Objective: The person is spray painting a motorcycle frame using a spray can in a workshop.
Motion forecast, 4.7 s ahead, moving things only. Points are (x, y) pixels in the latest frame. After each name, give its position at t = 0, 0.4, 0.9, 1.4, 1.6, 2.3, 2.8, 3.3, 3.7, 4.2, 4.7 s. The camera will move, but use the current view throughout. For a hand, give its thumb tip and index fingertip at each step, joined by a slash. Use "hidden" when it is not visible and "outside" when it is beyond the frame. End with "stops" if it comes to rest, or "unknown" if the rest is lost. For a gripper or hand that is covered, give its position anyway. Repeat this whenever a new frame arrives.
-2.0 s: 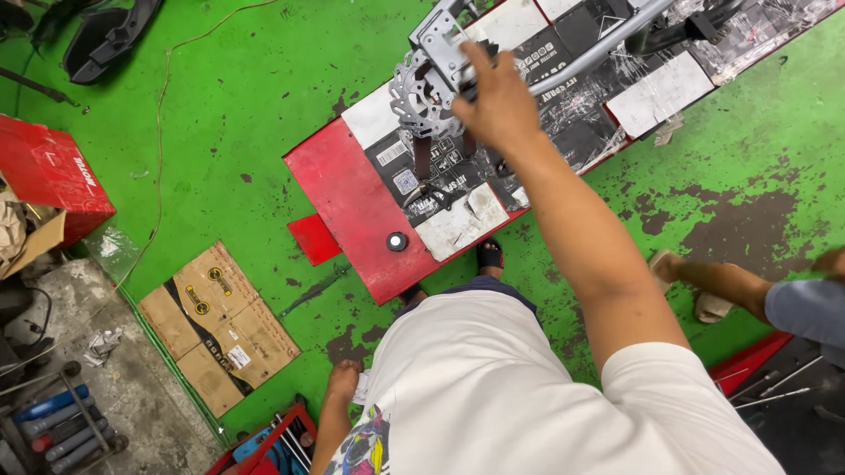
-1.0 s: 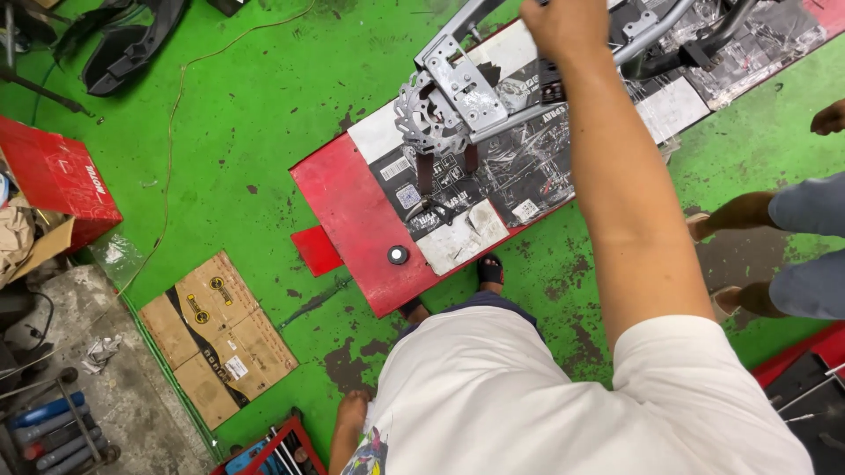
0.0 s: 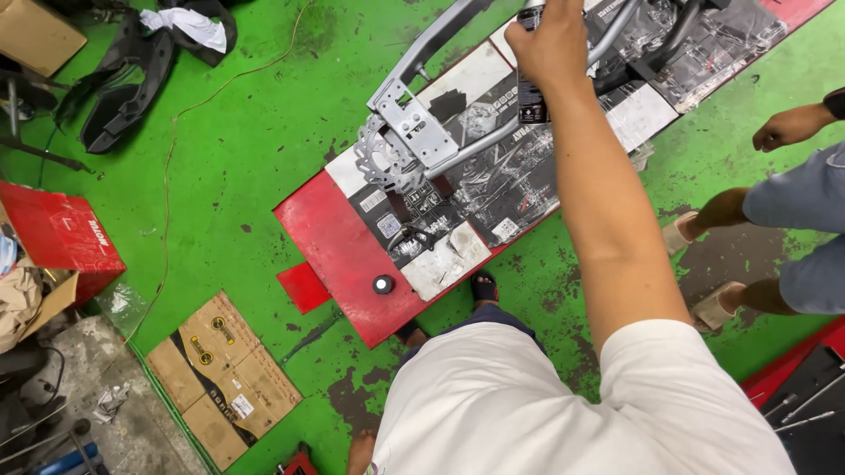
black spray paint can: (532, 69) (538, 179) (570, 332) (547, 467) (574, 455) outside outside stops
crumpled white rag: hidden hidden (348, 384) (381, 400) (393, 406) (437, 427) hidden hidden hidden hidden hidden
left hand: (377, 437)/(379, 435) (374, 407)/(383, 413) (363, 365)/(356, 366) (373, 366)/(370, 368) (379, 365)/(382, 367) (455, 404)/(442, 396) (455, 432)/(454, 427) (457, 412)/(461, 404) (454, 423)/(455, 414) (458, 429)/(460, 420) (461, 416)/(460, 415)
right hand: (517, 30)/outside (513, 170)/(534, 118) (554, 326)/(594, 292) (550, 449)/(592, 463) (572, 445)/(615, 461) outside outside outside stops

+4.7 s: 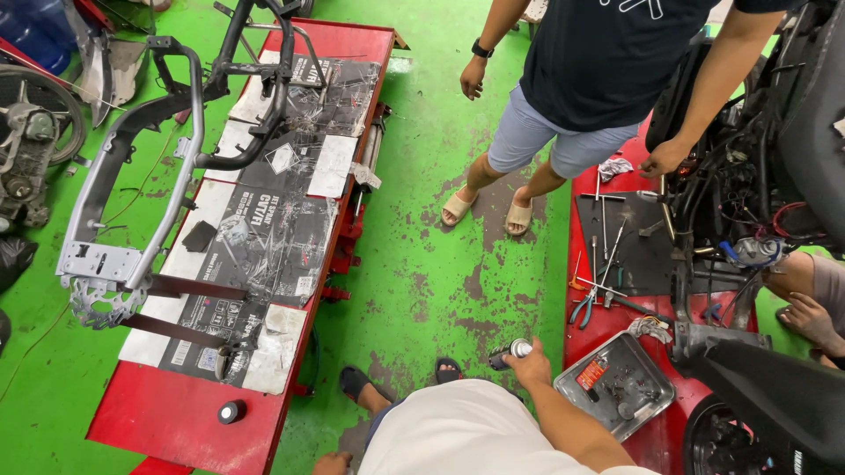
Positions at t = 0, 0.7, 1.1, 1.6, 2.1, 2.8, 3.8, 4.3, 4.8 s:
black spray paint can: (508, 354) (508, 355) (509, 354) (509, 355) (490, 339) (495, 273) (271, 272) (198, 267) (158, 203)
crumpled white rag: hidden hidden hidden outside outside outside outside (280, 472) (322, 429)
left hand: (350, 458)/(356, 459) outside/(354, 464) (350, 469)/(356, 466) (359, 453)/(353, 461) (357, 456)/(349, 465) (353, 460)/(346, 470) (290, 461)/(298, 472) (270, 439)/(279, 451) (303, 404)/(315, 413)
right hand: (504, 355)/(537, 336) (502, 357)/(534, 336) (502, 356)/(534, 336) (503, 355)/(534, 337) (489, 341)/(516, 318) (507, 256)/(541, 209) (262, 268)/(252, 232) (187, 282)/(161, 249) (153, 220)/(118, 190)

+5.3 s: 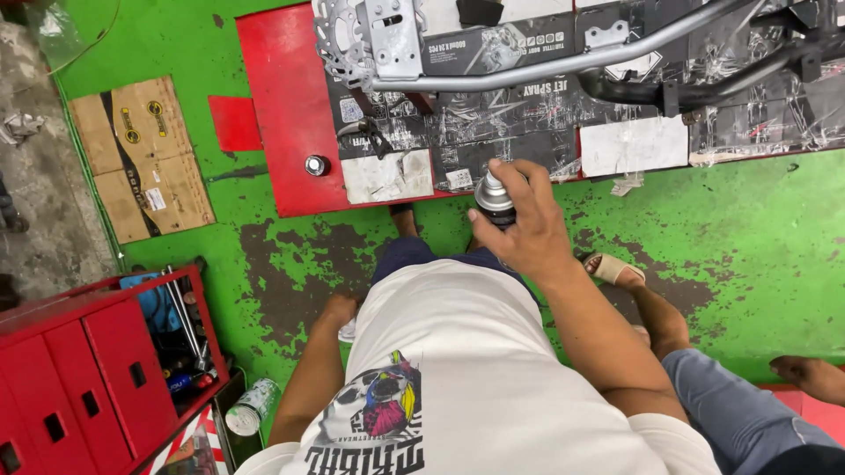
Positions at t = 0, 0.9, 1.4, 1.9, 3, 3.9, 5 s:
black spray paint can: (495, 207) (384, 201) (383, 200) (435, 184) (432, 173) (361, 208) hidden
crumpled white rag: (347, 330) (294, 266) (295, 265) (313, 281) (304, 279) (267, 247) (247, 240)
left hand: (358, 301)/(357, 303) (310, 241)/(305, 247) (311, 241)/(307, 248) (324, 255)/(324, 260) (308, 253)/(312, 261) (286, 226)/(281, 230) (268, 218)/(267, 224)
right hand: (473, 211)/(492, 164) (368, 199)/(382, 155) (367, 203)/(387, 161) (417, 201)/(422, 158) (416, 183)/(432, 137) (357, 194)/(382, 158) unknown

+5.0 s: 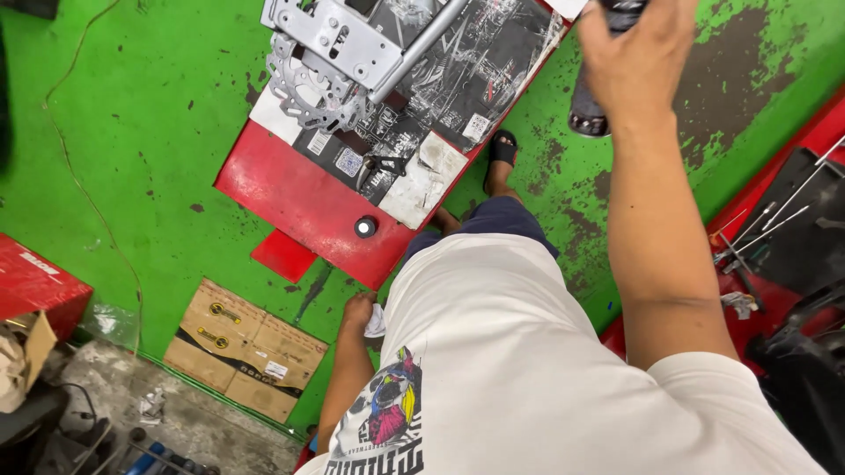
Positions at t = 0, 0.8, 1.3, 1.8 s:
black spray paint can: hidden (590, 82) (467, 167) (573, 88)
crumpled white rag: (375, 322) (363, 315) (358, 310) (353, 318)
left hand: (374, 291)/(376, 299) (365, 287)/(363, 297) (367, 282)/(359, 290) (358, 293)/(354, 301)

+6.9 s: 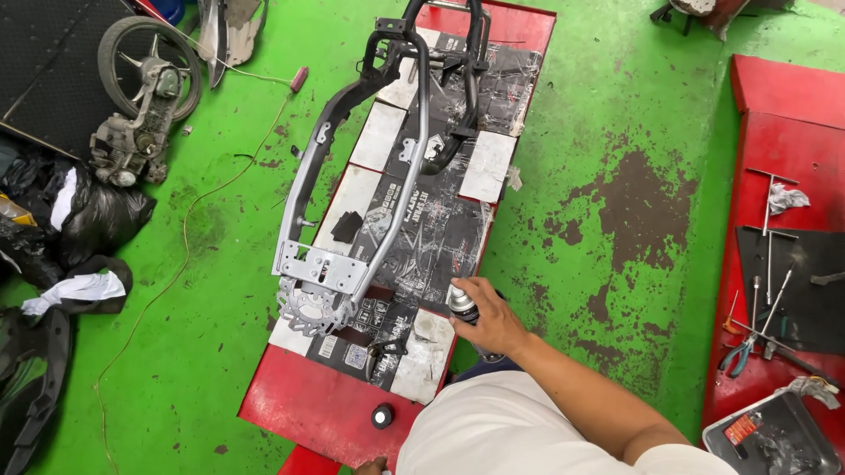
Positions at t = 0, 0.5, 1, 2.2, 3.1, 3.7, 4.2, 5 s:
black spray paint can: (470, 317) (443, 325) (476, 167) (467, 79) (492, 39) (488, 179) (510, 160) (513, 156)
crumpled white rag: hidden outside outside (497, 435) (500, 432) (487, 425) (485, 432) (490, 443)
right hand: (454, 322)/(454, 281) (435, 340)/(424, 311) (457, 166)/(458, 132) (466, 91)/(433, 63) (466, 25)/outside (472, 187)/(457, 155) (491, 157)/(490, 123) (498, 149)/(502, 117)

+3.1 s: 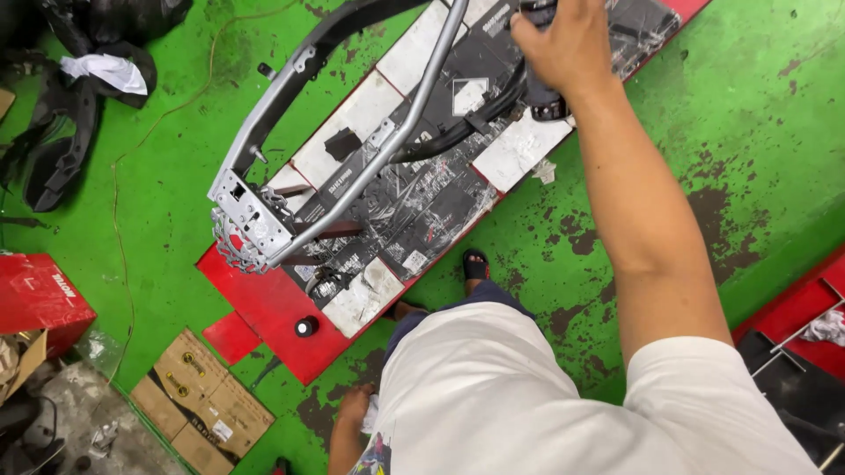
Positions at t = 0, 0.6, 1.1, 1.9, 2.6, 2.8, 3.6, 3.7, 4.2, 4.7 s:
black spray paint can: (543, 55) (450, 224) (498, 204) (506, 199) (522, 186) (482, 200) (516, 187) (533, 171) (551, 171) (546, 176)
crumpled white rag: (370, 414) (363, 403) (359, 408) (357, 418) (355, 421) (355, 417) (357, 417) (358, 409) (352, 411) (367, 389)
left hand: (373, 387)/(378, 399) (366, 373)/(366, 379) (365, 379)/(361, 381) (365, 387)/(357, 391) (362, 386)/(350, 389) (363, 383)/(349, 384) (364, 384)/(354, 388) (362, 376)/(359, 385) (362, 377)/(353, 383) (372, 358)/(370, 370)
right hand: (519, 17)/outside (430, 223)/(430, 182) (482, 188)/(500, 150) (497, 181)/(519, 147) (514, 165)/(543, 136) (460, 192)/(465, 151) (495, 177)/(498, 139) (514, 159)/(523, 116) (531, 157)/(546, 115) (528, 164)/(540, 126)

